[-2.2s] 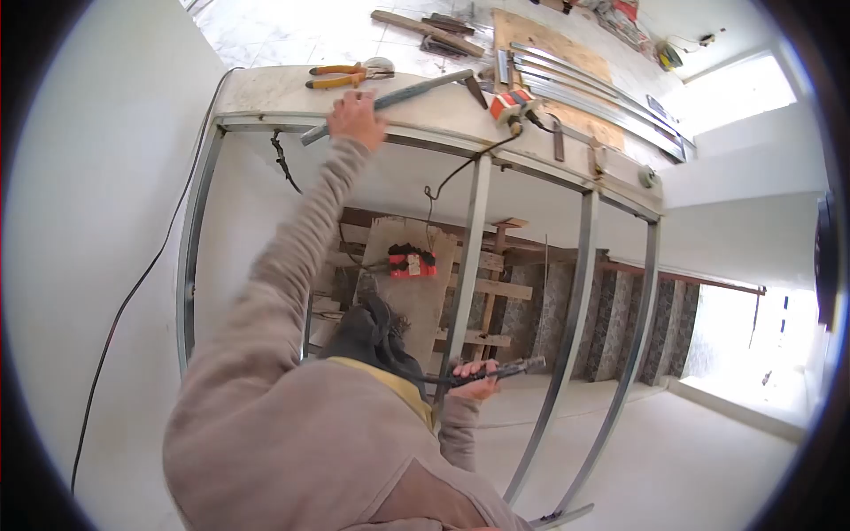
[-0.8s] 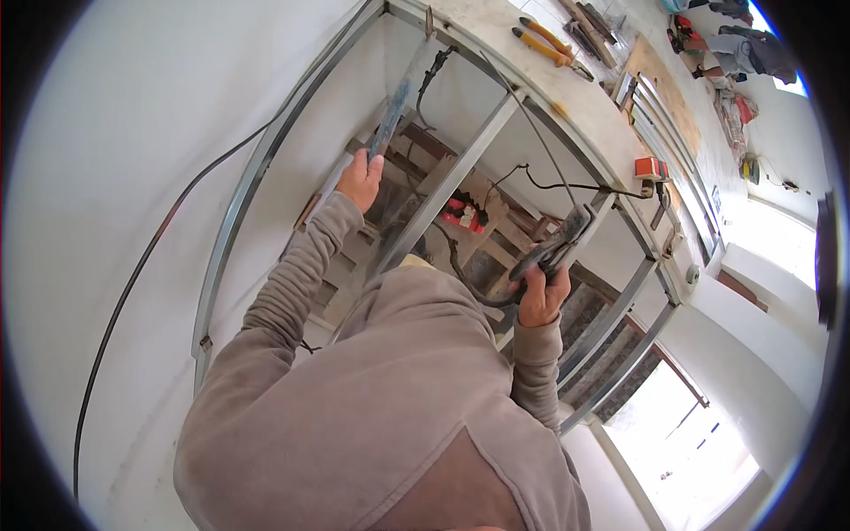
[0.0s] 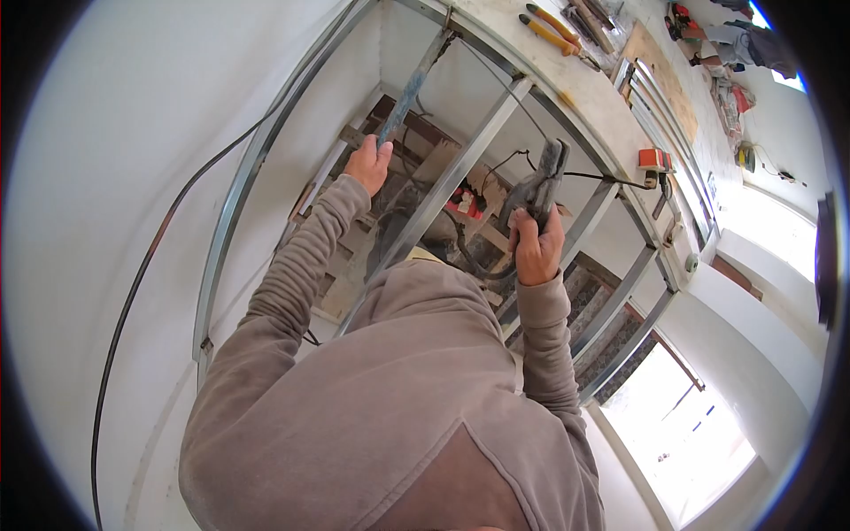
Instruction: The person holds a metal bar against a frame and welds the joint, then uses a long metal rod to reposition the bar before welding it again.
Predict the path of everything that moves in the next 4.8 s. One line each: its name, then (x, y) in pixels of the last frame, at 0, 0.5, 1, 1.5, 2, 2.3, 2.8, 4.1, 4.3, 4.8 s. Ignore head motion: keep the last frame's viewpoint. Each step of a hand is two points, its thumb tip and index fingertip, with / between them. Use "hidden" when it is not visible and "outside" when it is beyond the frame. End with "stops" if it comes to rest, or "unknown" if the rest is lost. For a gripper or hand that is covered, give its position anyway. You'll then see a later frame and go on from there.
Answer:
black welding electrode holder with rod: (542, 190) (511, 167) (524, 157) (533, 148) (538, 147) (531, 148) (525, 150) (685, 344) (692, 359) (617, 237)
left hand: (389, 143)/(378, 147) (402, 148)/(387, 146) (408, 151)/(390, 148) (407, 150)/(390, 148) (411, 152)/(393, 149) (410, 153)/(392, 150) (410, 153)/(392, 150) (400, 149)/(388, 154) stops
right hand: (522, 212)/(522, 206) (497, 192)/(507, 181) (506, 181)/(510, 176) (507, 171)/(507, 169) (513, 169)/(511, 170) (511, 170)/(512, 169) (507, 176)/(512, 171) (666, 340)/(665, 329) (675, 353)/(673, 337) (596, 259)/(594, 255)

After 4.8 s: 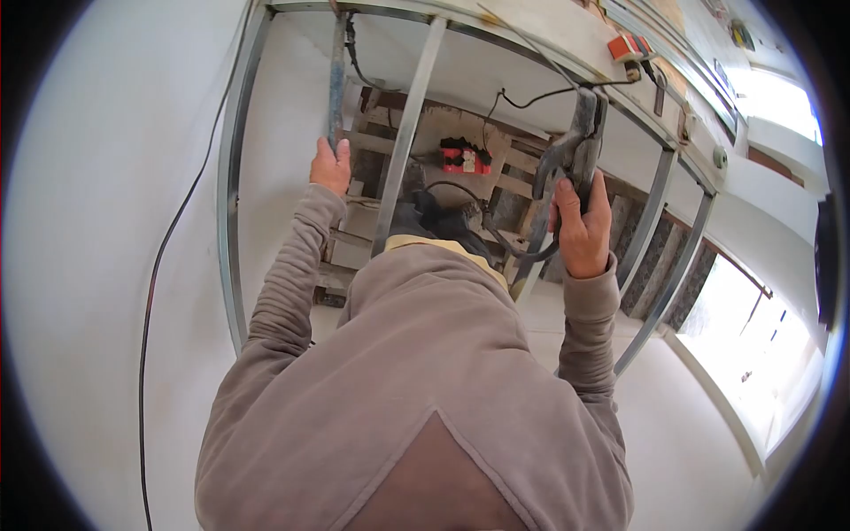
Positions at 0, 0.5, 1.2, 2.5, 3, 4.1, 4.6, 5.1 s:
chipping hammer with blue-grey metal handle: (336, 86) (338, 81) (333, 82) (319, 88) stops
black welding electrode holder with rod: (583, 146) (458, 105) (421, 99) (379, 142) (376, 148) (480, 138) (452, 111) (446, 100)
left hand: (343, 143)/(333, 149) (347, 140)/(332, 141) (338, 143)/(324, 142) (315, 140)/(305, 138) (314, 141)/(303, 136) (325, 142)/(312, 140) stops
right hand: (563, 182)/(563, 177) (450, 141)/(462, 126) (430, 127)/(440, 108) (423, 165)/(406, 126) (418, 171)/(403, 130) (460, 167)/(466, 153) (432, 141)/(437, 137) (425, 129)/(431, 125)

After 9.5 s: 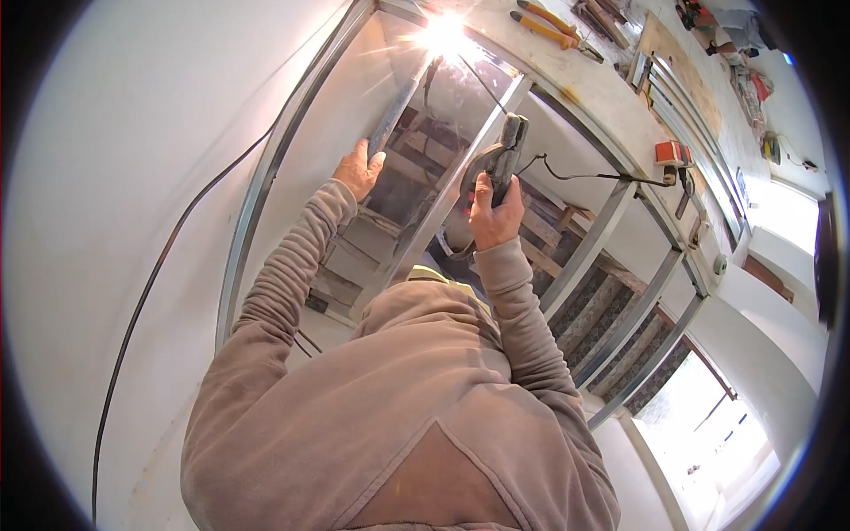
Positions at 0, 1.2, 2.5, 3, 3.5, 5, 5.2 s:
black welding electrode holder with rod: (503, 158) (505, 162) (501, 159) (472, 173) (498, 164) stops
right hand: (481, 177)/(489, 179) (482, 181)/(486, 181) (479, 179)/(485, 175) (457, 198)/(477, 182) (477, 185)/(488, 177) stops

